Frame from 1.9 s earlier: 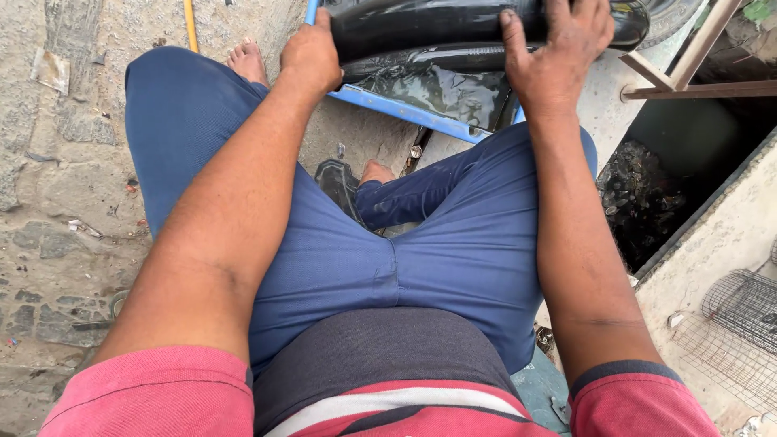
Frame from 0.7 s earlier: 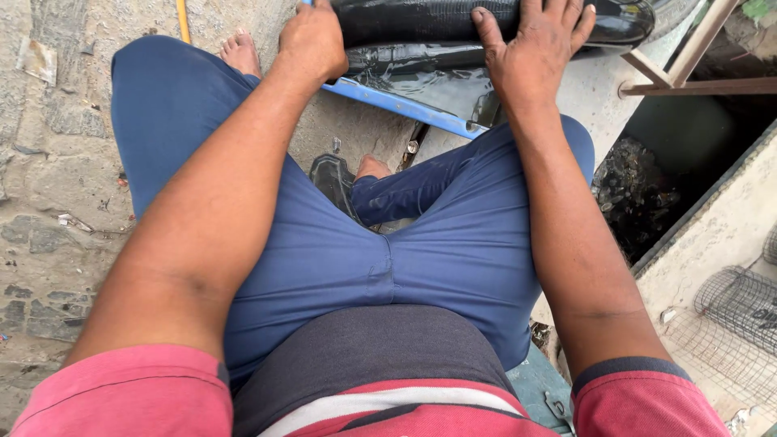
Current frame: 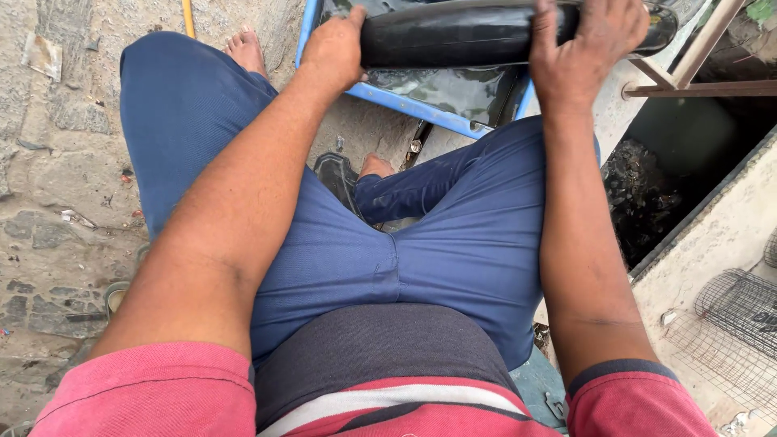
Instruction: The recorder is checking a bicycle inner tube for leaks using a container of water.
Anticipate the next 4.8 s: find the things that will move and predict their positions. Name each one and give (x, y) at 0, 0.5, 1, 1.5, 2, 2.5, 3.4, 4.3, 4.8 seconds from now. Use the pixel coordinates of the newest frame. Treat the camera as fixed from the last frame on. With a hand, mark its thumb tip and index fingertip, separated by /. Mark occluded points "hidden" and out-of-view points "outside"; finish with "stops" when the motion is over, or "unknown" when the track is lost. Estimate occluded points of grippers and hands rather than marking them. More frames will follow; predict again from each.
black rubber inner tube: (480, 34) (466, 29) (481, 40) (453, 44) (466, 37) (447, 26) (445, 25) (451, 35) (470, 37)
left hand: (361, 75)/(357, 14) (413, 66)/(410, 7) (383, 72)/(394, 2) (389, 75)/outside (360, 73)/(365, 4) (353, 57)/outside (319, 65)/outside (350, 67)/outside (347, 54)/outside
right hand: (556, 7)/outside (478, 22)/(503, 8) (545, 18)/outside (492, 26)/(528, 5) (528, 18)/outside (446, 20)/outside (427, 26)/outside (430, 29)/outside (477, 25)/outside

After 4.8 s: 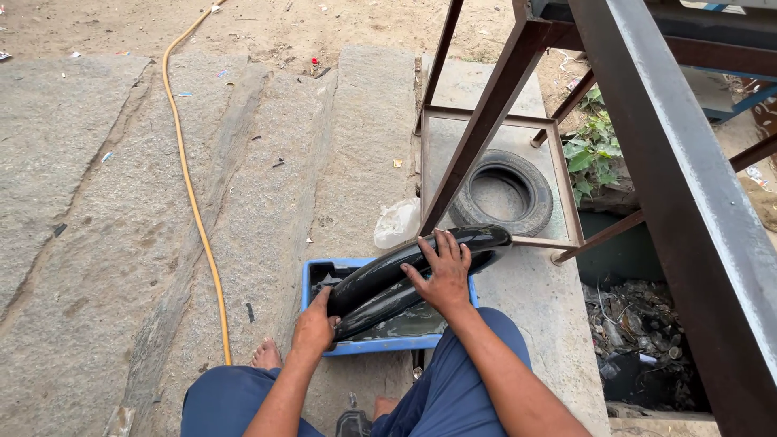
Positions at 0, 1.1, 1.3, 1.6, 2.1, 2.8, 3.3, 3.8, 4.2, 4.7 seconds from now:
black rubber inner tube: (406, 274) (393, 265) (385, 272) (397, 272) (386, 270) (387, 272) (388, 269) (388, 278) (392, 273) (400, 270)
left hand: (337, 318)/(328, 286) (322, 312)/(305, 285) (344, 307)/(326, 271) (340, 311)/(328, 279) (358, 297)/(344, 263) (332, 299)/(317, 262) (334, 297)/(316, 263) (343, 300)/(327, 258) (341, 297)/(324, 260) (351, 293)/(333, 252)
right hand: (401, 270)/(418, 239) (404, 268)/(416, 241) (391, 278)/(399, 256) (412, 262)/(426, 238) (392, 268)/(413, 241) (402, 273)/(421, 237) (431, 270)/(451, 226) (414, 285)/(414, 243) (435, 278)/(458, 229) (436, 277)/(444, 232)

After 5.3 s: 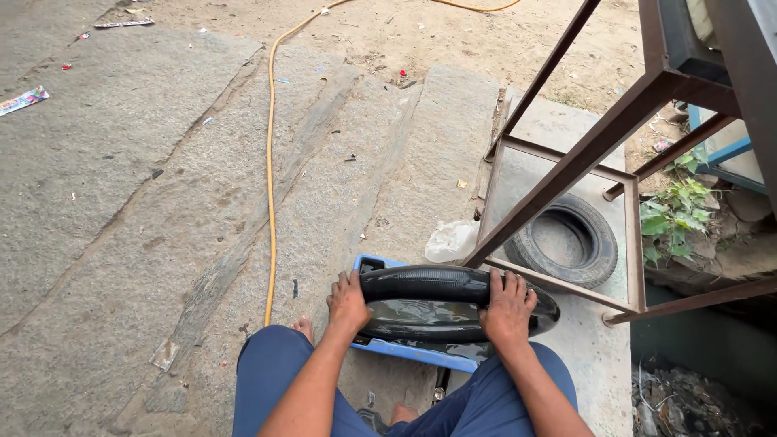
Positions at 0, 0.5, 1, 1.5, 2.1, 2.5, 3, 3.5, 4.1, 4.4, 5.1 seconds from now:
black rubber inner tube: (442, 296) (452, 293) (452, 292) (452, 286) (446, 300) (436, 303) (449, 311) (445, 313) (452, 308) (453, 304) (436, 300)
left hand: (372, 309)/(354, 270) (383, 309)/(374, 270) (425, 304)/(420, 264) (364, 310)/(354, 281) (357, 320)/(351, 288) (350, 319)/(328, 289) (364, 325)/(352, 291) (370, 330)/(361, 287) (383, 330)/(372, 289) (380, 318)/(366, 280) (364, 313)/(336, 285)
right hand: (484, 311)/(497, 269) (498, 303)/(527, 260) (491, 307)/(507, 263) (493, 294)/(518, 256) (481, 308)/(510, 269) (477, 318)/(495, 278) (479, 319)/(514, 277) (453, 326)/(458, 284) (492, 291)/(517, 272) (488, 286)/(504, 274) (498, 297)/(516, 284)

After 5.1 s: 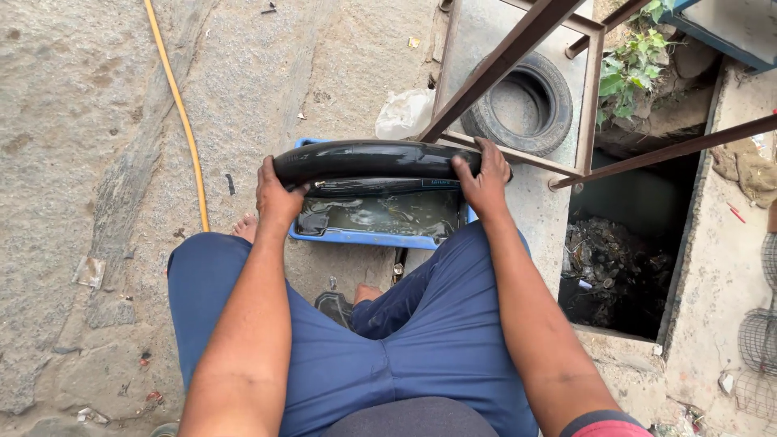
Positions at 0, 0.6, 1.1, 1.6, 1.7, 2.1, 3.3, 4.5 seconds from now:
black rubber inner tube: (388, 165) (382, 90) (457, 295) (464, 382) (468, 377) (446, 393) (416, 363) (425, 358)
left hand: (307, 185)/(268, 154) (177, 135)/(42, 101) (228, 290)/(176, 202) (271, 431)/(279, 339) (288, 399)/(276, 305) (353, 401)/(339, 314) (325, 394)/(327, 323) (327, 388)/(371, 367)
right hand: (458, 159)/(478, 142) (598, 103)/(623, 47) (577, 109)/(724, 14) (400, 369)/(392, 309) (394, 352)/(391, 288) (393, 379)/(401, 310) (384, 387)/(376, 325) (383, 375)/(376, 318)

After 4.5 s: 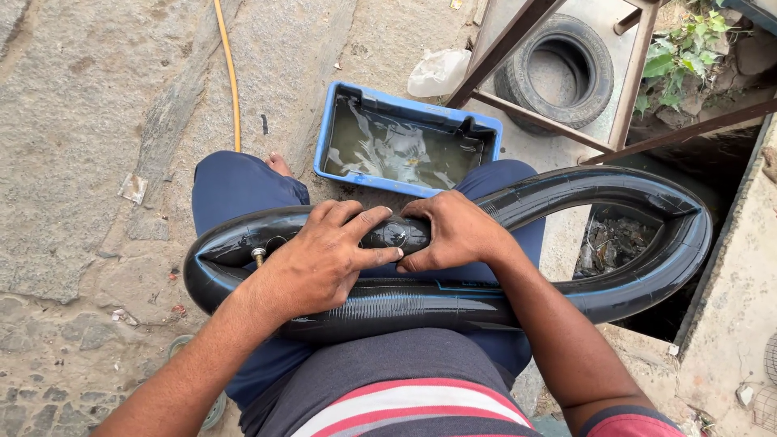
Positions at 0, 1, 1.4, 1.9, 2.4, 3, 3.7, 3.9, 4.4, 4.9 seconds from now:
left hand: (355, 270)/(398, 254) (358, 265)/(400, 234) (356, 267)/(398, 250) (358, 265)/(397, 246) (358, 267)/(392, 224) (370, 274)/(401, 241) (368, 268)/(398, 218) (367, 268)/(397, 218) (366, 267)/(394, 218) (370, 268)/(398, 250)

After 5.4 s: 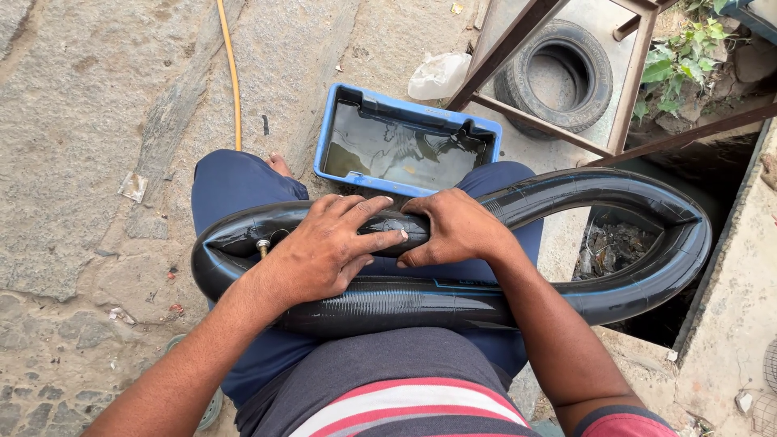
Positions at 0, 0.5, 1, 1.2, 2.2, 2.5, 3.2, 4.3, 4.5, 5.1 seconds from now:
black rubber inner tube: (452, 256) (452, 255) (452, 255) (452, 255) (451, 254) (451, 255) (445, 256) (476, 234) (454, 212) (564, 154)
left hand: (367, 264)/(402, 237) (353, 262)/(396, 249) (356, 264)/(392, 250) (356, 263)/(392, 250) (358, 261)/(395, 249) (362, 258)/(395, 246) (358, 224)/(365, 182) (375, 254)/(386, 226) (382, 240)/(385, 228) (343, 198)/(341, 193)
right hand: (406, 266)/(407, 220) (405, 265)/(405, 218) (406, 265)/(406, 219) (407, 265)/(406, 217) (405, 265)/(404, 217) (406, 265)/(406, 218) (404, 267)/(404, 221) (426, 165)/(422, 162) (429, 124)/(439, 131) (399, 185)/(406, 177)

